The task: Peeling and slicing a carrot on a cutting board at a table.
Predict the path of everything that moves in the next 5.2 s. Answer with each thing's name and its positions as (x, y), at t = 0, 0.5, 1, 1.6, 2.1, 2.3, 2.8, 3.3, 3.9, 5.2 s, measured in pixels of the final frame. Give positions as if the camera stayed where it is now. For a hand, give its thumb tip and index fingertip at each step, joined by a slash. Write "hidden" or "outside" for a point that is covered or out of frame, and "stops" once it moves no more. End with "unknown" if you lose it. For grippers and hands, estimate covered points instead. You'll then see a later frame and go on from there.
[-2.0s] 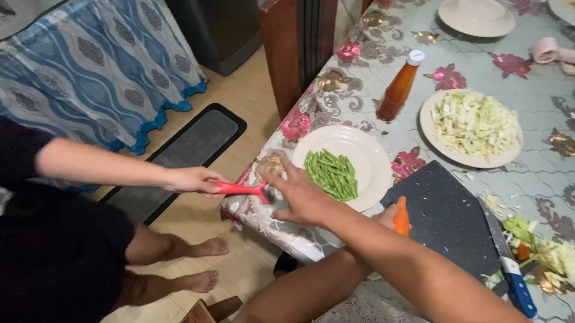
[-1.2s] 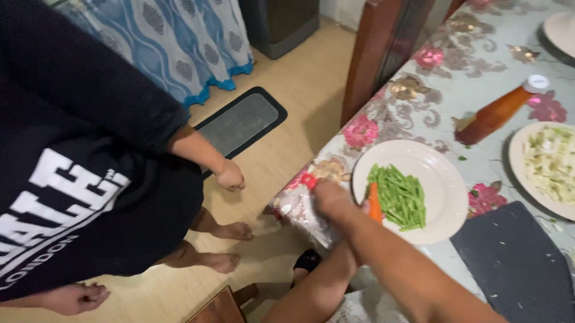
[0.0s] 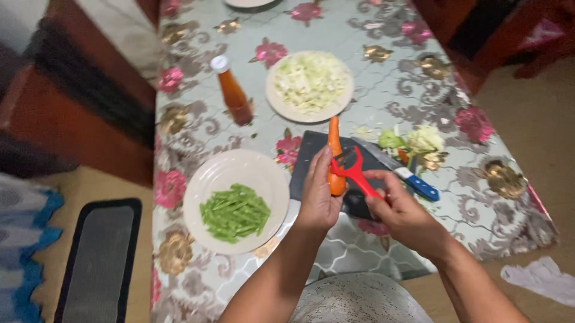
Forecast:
orange carrot: (335, 157) (396, 137) (410, 110) (403, 111) (410, 112) (408, 113) (414, 125) (418, 116) (419, 124) (405, 116)
red vegetable peeler: (361, 181) (414, 159) (434, 161) (415, 176) (418, 162) (422, 178) (421, 169) (440, 162) (426, 147) (428, 150)
left hand: (324, 151)/(332, 146) (384, 129)/(391, 127) (398, 100)/(409, 104) (390, 100)/(403, 105) (401, 100)/(413, 106) (398, 97)/(410, 100) (408, 109)/(412, 113) (425, 127)/(414, 113) (415, 112)/(421, 117) (398, 98)/(407, 103)
right hand: (366, 200)/(361, 181) (421, 177)/(418, 155) (444, 181)/(440, 164) (422, 194)/(423, 174) (421, 182)/(419, 162) (423, 200)/(420, 190) (426, 190)/(429, 170) (443, 180)/(441, 165) (430, 163)/(432, 145) (429, 170)/(436, 147)

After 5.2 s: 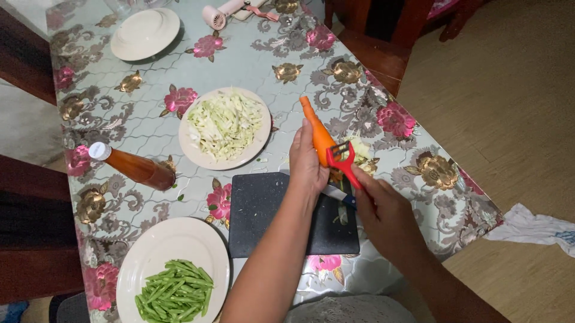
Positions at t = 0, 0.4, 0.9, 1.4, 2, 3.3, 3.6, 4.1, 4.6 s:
orange carrot: (319, 134) (312, 132) (311, 146) (298, 166) (304, 156) (306, 152) (316, 158) (300, 148) (301, 154)
red vegetable peeler: (349, 171) (351, 179) (346, 177) (328, 190) (346, 193) (349, 193) (336, 171) (343, 205) (322, 179)
left hand: (304, 120)/(316, 118) (290, 122)/(299, 122) (287, 137)/(300, 132) (278, 152)/(295, 147) (282, 140)/(300, 144) (286, 134)/(304, 133) (301, 136)/(310, 140) (277, 130)/(294, 130) (283, 131)/(297, 139)
right hand: (357, 193)/(355, 165) (356, 200)/(356, 174) (352, 201)/(352, 174) (344, 208)/(337, 183) (355, 220)/(349, 196) (360, 219)/(354, 196) (349, 190)/(341, 162) (357, 225)/(350, 198) (337, 193)/(331, 171)

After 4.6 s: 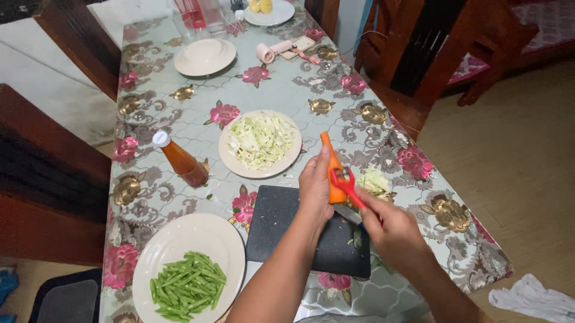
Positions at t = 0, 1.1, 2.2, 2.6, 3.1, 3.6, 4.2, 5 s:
orange carrot: (334, 170) (326, 182) (332, 176) (348, 184) (335, 173) (337, 168) (338, 174) (340, 168)
red vegetable peeler: (351, 193) (359, 253) (362, 221) (367, 188) (363, 234) (358, 209) (368, 195) (369, 190)
left hand: (323, 148)/(332, 157) (301, 160)/(320, 162) (314, 154)/(332, 150) (333, 160)/(350, 160) (318, 152)/(328, 156) (322, 148)/(328, 151) (329, 152)/(341, 153) (335, 148)/(335, 150)
right hand: (363, 207)/(360, 187) (374, 279)/(374, 252) (374, 241)/(370, 218) (376, 206)/(374, 185) (373, 233)/(374, 224) (372, 234)/(366, 208) (379, 215)/(374, 195) (380, 212)/(373, 188)

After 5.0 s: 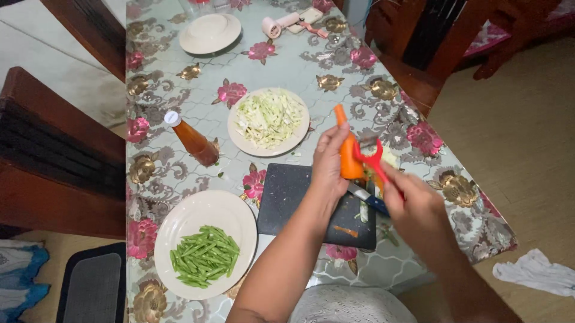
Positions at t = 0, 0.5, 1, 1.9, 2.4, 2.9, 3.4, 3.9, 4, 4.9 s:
orange carrot: (348, 146) (331, 147) (341, 148) (344, 155) (346, 156) (330, 153) (352, 160) (340, 187) (345, 179) (342, 137)
red vegetable peeler: (376, 168) (363, 207) (355, 173) (358, 169) (363, 202) (387, 213) (380, 179) (355, 173) (373, 152) (362, 190)
left hand: (343, 126)/(343, 128) (319, 129)/(330, 127) (330, 129)/(340, 133) (335, 135)/(348, 135) (336, 138)/(344, 144) (314, 135)/(329, 133) (333, 152)/(337, 145) (334, 172)/(361, 183) (334, 168)/(352, 166) (328, 122)/(335, 123)
right hand: (387, 189)/(381, 166) (375, 225)/(371, 204) (367, 188)/(363, 167) (370, 185)/(366, 163) (374, 227)/(369, 203) (396, 210)/(382, 199) (367, 187)/(375, 177) (358, 197)/(353, 172) (364, 182)/(363, 159) (370, 209)/(369, 189)

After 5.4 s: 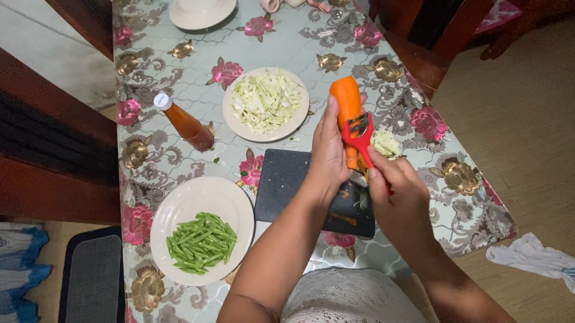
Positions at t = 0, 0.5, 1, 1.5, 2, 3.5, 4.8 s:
orange carrot: (349, 117) (349, 110) (330, 106) (319, 98) (344, 115) (307, 124) (306, 124)
red vegetable peeler: (364, 152) (375, 162) (366, 180) (348, 196) (364, 153) (349, 205) (352, 198)
left hand: (329, 99)/(351, 93) (334, 93)/(341, 90) (306, 87)/(332, 81) (291, 80)/(323, 77) (317, 90)/(350, 91) (281, 101)/(315, 97) (278, 100)/(307, 95)
right hand: (375, 173)/(372, 151) (381, 182)/(377, 160) (378, 201)/(373, 176) (370, 212)/(365, 200) (372, 174)/(371, 153) (359, 229)/(354, 209) (363, 221)/(355, 200)

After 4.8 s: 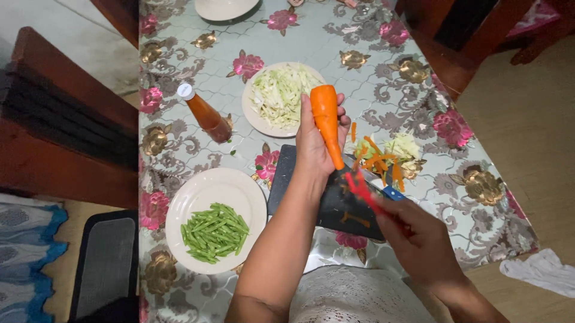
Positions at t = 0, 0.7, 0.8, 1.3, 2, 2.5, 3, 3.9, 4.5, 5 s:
orange carrot: (327, 122) (328, 134) (335, 137) (320, 126) (337, 130) (338, 131) (336, 131) (325, 130) (311, 128) (328, 164)
red vegetable peeler: (370, 200) (376, 195) (371, 185) (367, 202) (370, 199) (357, 175) (365, 171) (349, 189) (353, 207) (379, 187)
left hand: (300, 96)/(330, 92) (302, 104)/(330, 103) (310, 106)/(336, 103) (291, 95)/(322, 101) (313, 103)/(330, 100) (312, 102)/(342, 94) (309, 103)/(337, 94) (298, 99)/(331, 91) (287, 100)/(311, 91) (330, 150)/(319, 133)
right hand: (379, 224)/(373, 203) (383, 220)/(377, 197) (380, 203)/(376, 181) (376, 230)/(371, 210) (385, 220)/(378, 196) (372, 195)/(370, 174) (371, 196)/(369, 170) (361, 208)/(357, 183) (368, 221)/(360, 196) (386, 202)/(384, 185)

